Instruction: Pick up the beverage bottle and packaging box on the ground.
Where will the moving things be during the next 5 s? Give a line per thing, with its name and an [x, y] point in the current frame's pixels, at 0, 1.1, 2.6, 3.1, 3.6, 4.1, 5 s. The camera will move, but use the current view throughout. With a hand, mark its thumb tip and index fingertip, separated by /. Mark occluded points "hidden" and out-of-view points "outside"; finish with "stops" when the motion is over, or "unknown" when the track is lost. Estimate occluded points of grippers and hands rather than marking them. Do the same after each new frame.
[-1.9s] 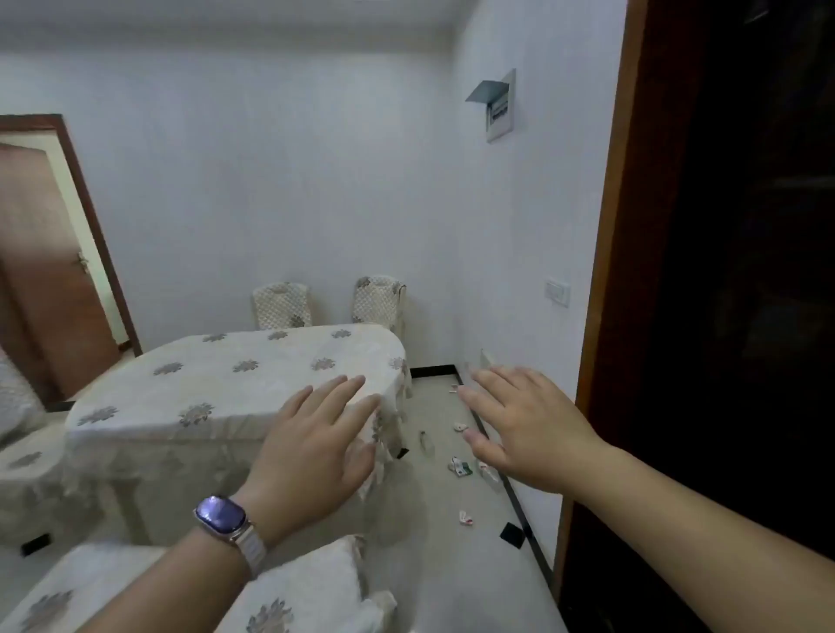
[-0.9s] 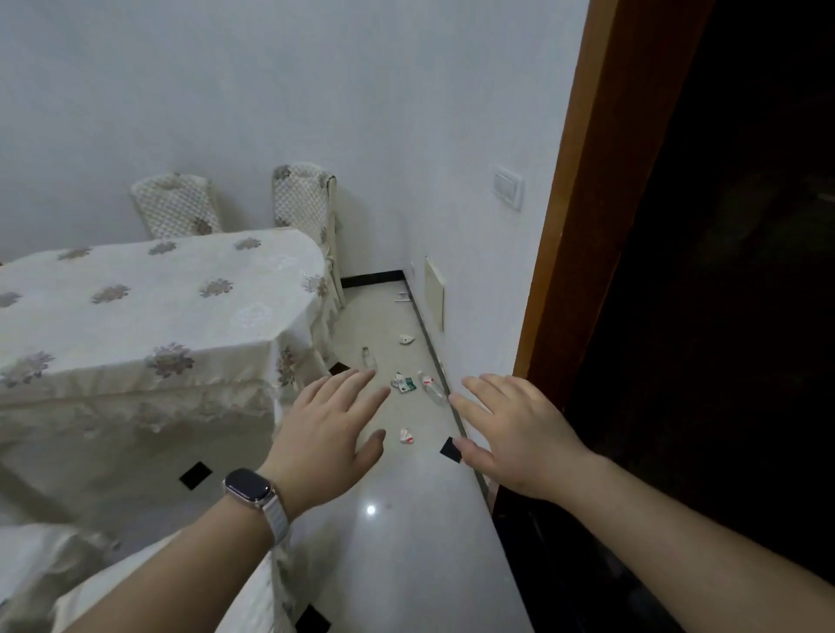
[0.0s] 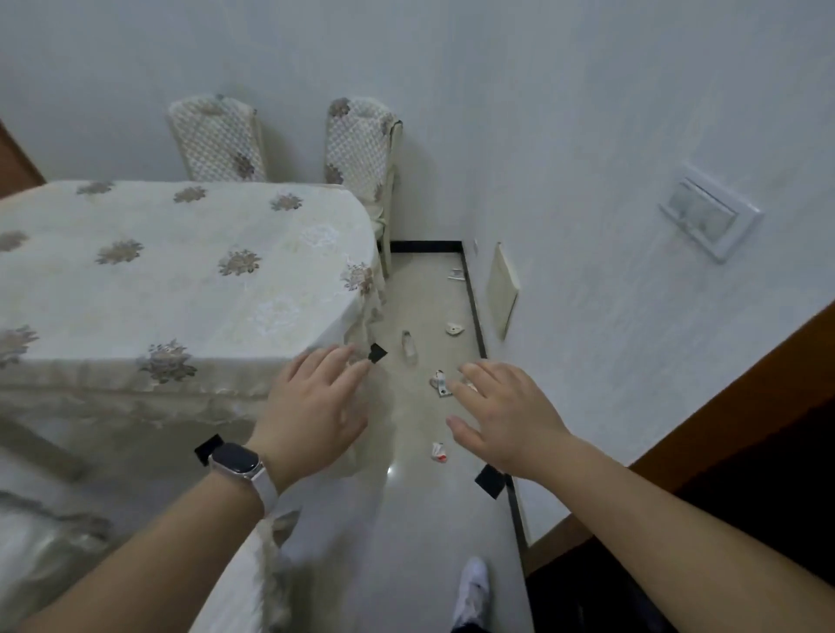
clear plastic bottle with white cap and red-white label: [476, 396] [476, 396] [476, 396] [476, 394] [473, 401] [470, 358] [448, 240]
small flattened red-and-white packaging: [438, 452] [438, 452] [438, 452] [443, 450] [440, 431] [436, 368] [411, 238]
left hand: [359, 406]/[359, 372] [414, 273]/[414, 269] [446, 425]/[439, 422] [440, 451]/[438, 445] [441, 427]/[436, 427] [435, 364]/[433, 366] [408, 234]/[407, 236]
right hand: [454, 418]/[460, 389] [458, 285]/[463, 277] [470, 399]/[478, 388] [471, 405]/[482, 389] [468, 411]/[479, 402] [463, 369]/[473, 362] [441, 252]/[454, 238]

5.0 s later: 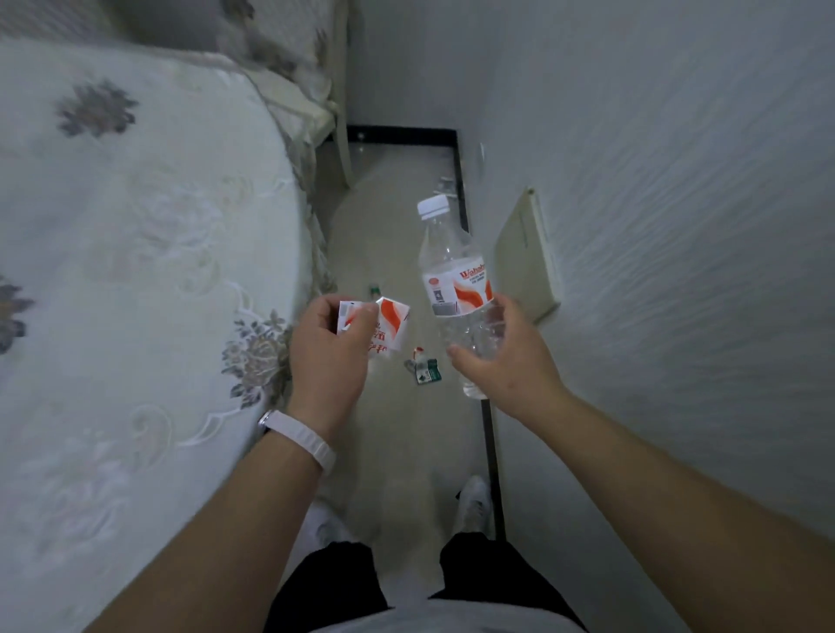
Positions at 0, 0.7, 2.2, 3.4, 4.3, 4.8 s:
clear plastic bottle with white cap and red-white label: [462, 298] [114, 246] hidden hidden hidden hidden
small flattened red-and-white packaging: [374, 324] [43, 316] hidden hidden hidden hidden
left hand: [368, 305]/[365, 309] [20, 287]/[17, 295] unknown
right hand: [447, 347]/[479, 304] [220, 317]/[245, 260] unknown

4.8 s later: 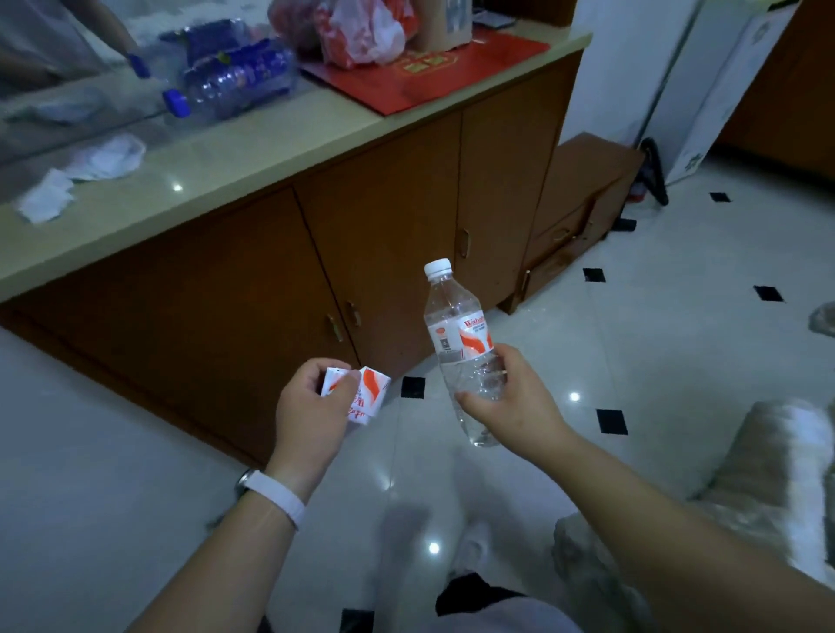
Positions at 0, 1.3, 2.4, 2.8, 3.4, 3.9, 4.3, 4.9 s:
clear plastic bottle with white cap and red-white label: [465, 352] [686, 189] outside outside outside outside outside outside
small flattened red-and-white packaging: [359, 393] [608, 171] [806, 122] outside outside outside outside outside
left hand: [352, 369]/[350, 368] [613, 163]/[612, 162] [813, 113]/[815, 110] outside outside outside outside outside
right hand: [454, 391]/[474, 353] [655, 204]/[693, 199] outside outside outside outside outside outside

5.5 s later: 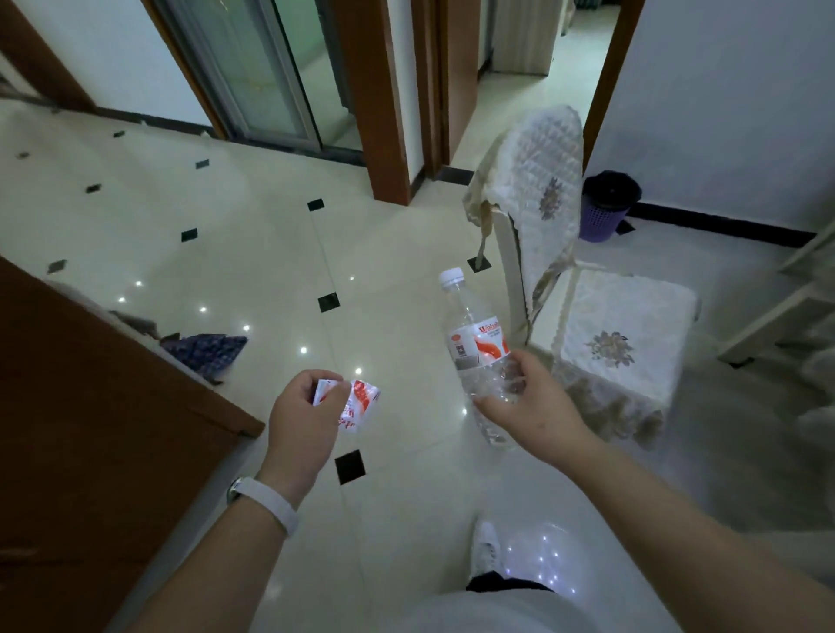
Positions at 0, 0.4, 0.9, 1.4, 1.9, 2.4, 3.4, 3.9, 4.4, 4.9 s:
clear plastic bottle with white cap and red-white label: [481, 356] [519, 211] [471, 152] [446, 93] [489, 65] [527, 40] [612, 7] [695, 6] [680, 66] [645, 147]
small flattened red-and-white packaging: [348, 402] [398, 260] [382, 177] [379, 109] [424, 66] [473, 35] [568, 7] [649, 10] [652, 71] [622, 145]
left hand: [342, 384]/[344, 386] [394, 247]/[395, 246] [381, 171]/[379, 168] [380, 101]/[378, 99] [426, 59]/[426, 57] [477, 28]/[477, 27] [572, 2]/[572, 1] [657, 3]/[657, 5] [659, 71]/[661, 67] [629, 145]/[630, 145]
right hand: [472, 397]/[491, 369] [508, 242]/[533, 212] [455, 171]/[490, 153] [436, 116]/[456, 97] [475, 77]/[497, 73] [515, 56]/[533, 48] [597, 25]/[616, 21] [677, 24]/[695, 21] [659, 77]/[675, 79] [630, 148]/[639, 159]

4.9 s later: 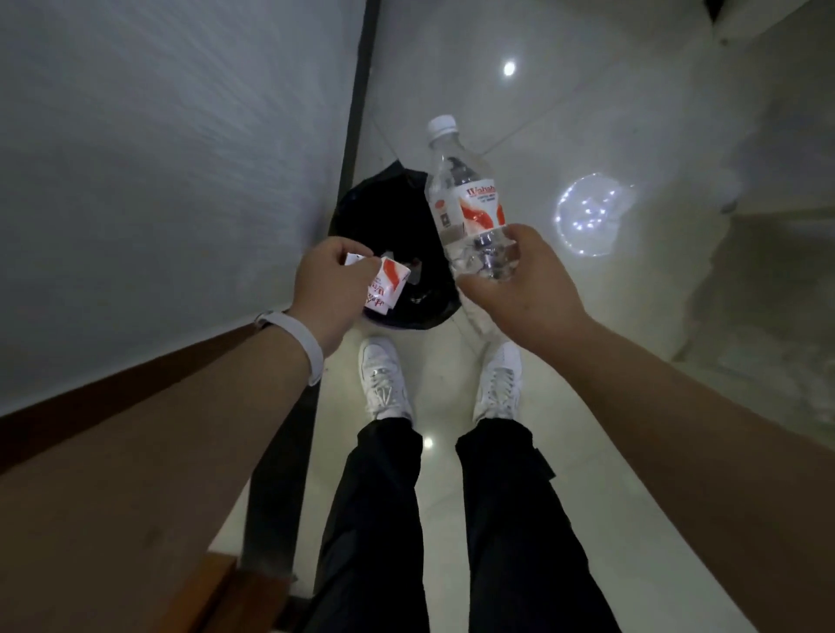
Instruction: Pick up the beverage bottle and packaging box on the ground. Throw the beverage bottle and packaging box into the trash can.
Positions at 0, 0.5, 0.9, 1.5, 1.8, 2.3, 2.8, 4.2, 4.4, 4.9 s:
clear plastic bottle with white cap and red-white label: [471, 224] [422, 242] [405, 259] hidden hidden hidden hidden hidden hidden hidden
small flattened red-and-white packaging: [378, 281] [393, 266] hidden hidden hidden hidden hidden hidden hidden hidden
left hand: [372, 255]/[372, 252] [386, 263]/[386, 261] [394, 263]/[388, 240] [547, 242]/[550, 152] unknown
right hand: [459, 276]/[489, 236] [421, 265]/[443, 243] [434, 252]/[449, 225] [649, 281]/[664, 246] unknown

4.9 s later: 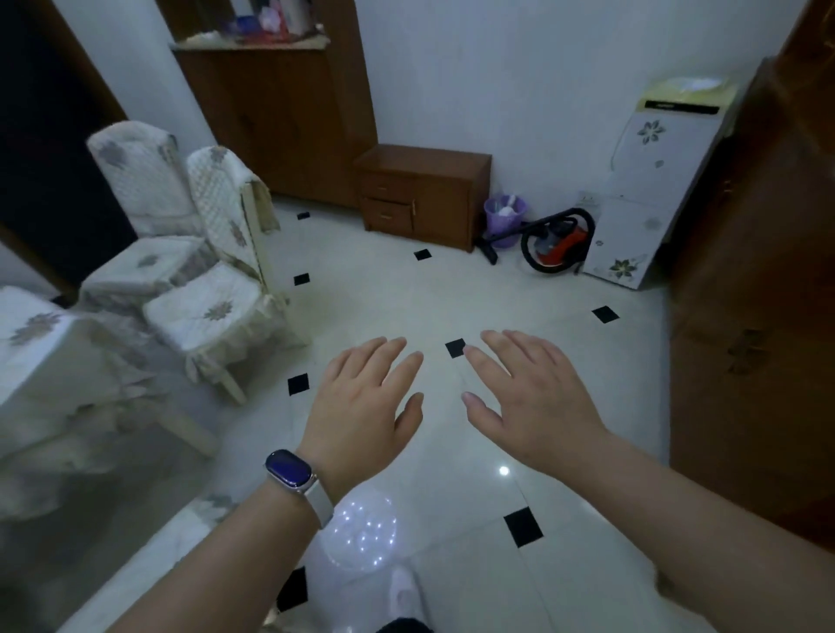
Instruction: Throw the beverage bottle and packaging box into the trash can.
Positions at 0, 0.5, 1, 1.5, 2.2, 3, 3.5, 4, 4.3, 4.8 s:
left hand: [412, 393]/[408, 356] [361, 256]/[360, 235] [352, 189]/[350, 176] [386, 124]/[381, 116] [356, 108]/[351, 102] [321, 83]/[316, 80] [307, 69]/[301, 65] [261, 74]/[255, 69] [226, 74]/[219, 70] [189, 80]/[181, 78]
right hand: [475, 388]/[479, 349] [397, 239]/[404, 219] [378, 185]/[381, 171] [410, 126]/[409, 116] [372, 100]/[371, 95] [337, 83]/[335, 80] [321, 65]/[316, 63] [270, 70]/[265, 66] [237, 70]/[232, 67] [198, 73]/[193, 74]

